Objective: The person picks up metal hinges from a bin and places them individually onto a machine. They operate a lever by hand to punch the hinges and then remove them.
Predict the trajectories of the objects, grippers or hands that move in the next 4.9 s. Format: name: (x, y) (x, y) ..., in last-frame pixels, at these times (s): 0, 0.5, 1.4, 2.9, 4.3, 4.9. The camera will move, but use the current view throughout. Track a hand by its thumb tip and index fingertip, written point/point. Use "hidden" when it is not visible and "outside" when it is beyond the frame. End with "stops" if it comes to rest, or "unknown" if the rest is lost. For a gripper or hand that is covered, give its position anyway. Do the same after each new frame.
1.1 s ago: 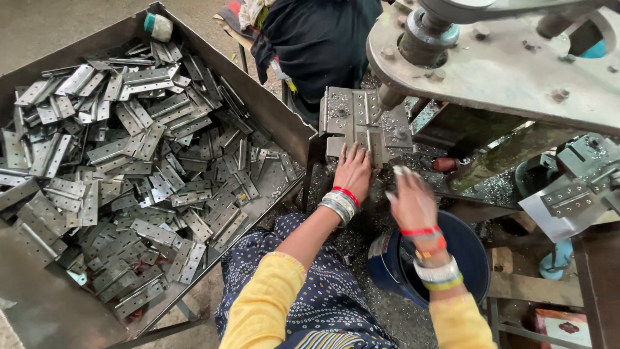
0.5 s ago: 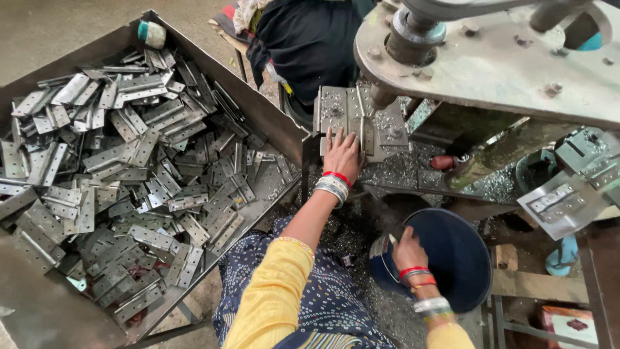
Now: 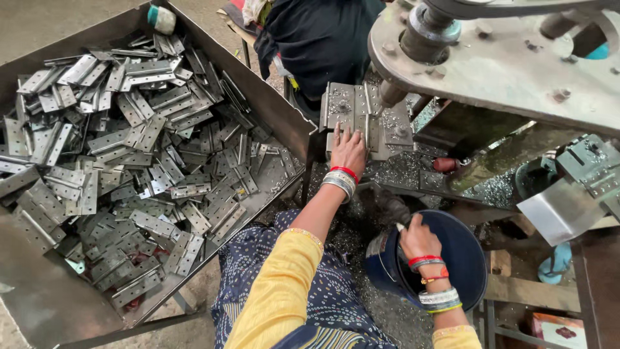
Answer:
steel hinge with holes: (366, 134) (369, 129) (370, 126) (367, 115) (368, 146) (368, 140)
left hand: (364, 147)/(360, 132) (375, 158)/(364, 136) (384, 158)/(367, 131) (377, 149)/(363, 129) (352, 147)/(345, 138) (374, 155)/(365, 146)
right hand: (403, 230)/(417, 223) (406, 229)/(419, 219) (410, 234)/(421, 218) (410, 234)/(420, 219) (373, 160)/(365, 145) (412, 222)/(426, 209)

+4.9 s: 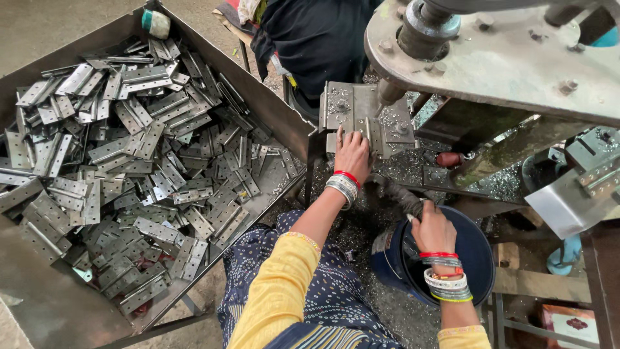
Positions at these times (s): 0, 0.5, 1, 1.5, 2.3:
steel hinge with holes: (366, 138) (364, 129) (370, 123) (366, 115) (366, 103)
dark machine lever handle: (405, 199) (388, 217) (399, 210) (402, 201) (401, 201)
left hand: (373, 153)/(363, 143) (368, 146)/(362, 134) (367, 139)/(365, 126) (363, 128)/(363, 117) (361, 114)/(364, 107)
right hand: (414, 219)/(428, 205) (399, 240)/(413, 225) (410, 236)/(422, 217) (414, 229)/(425, 209) (413, 228)/(423, 209)

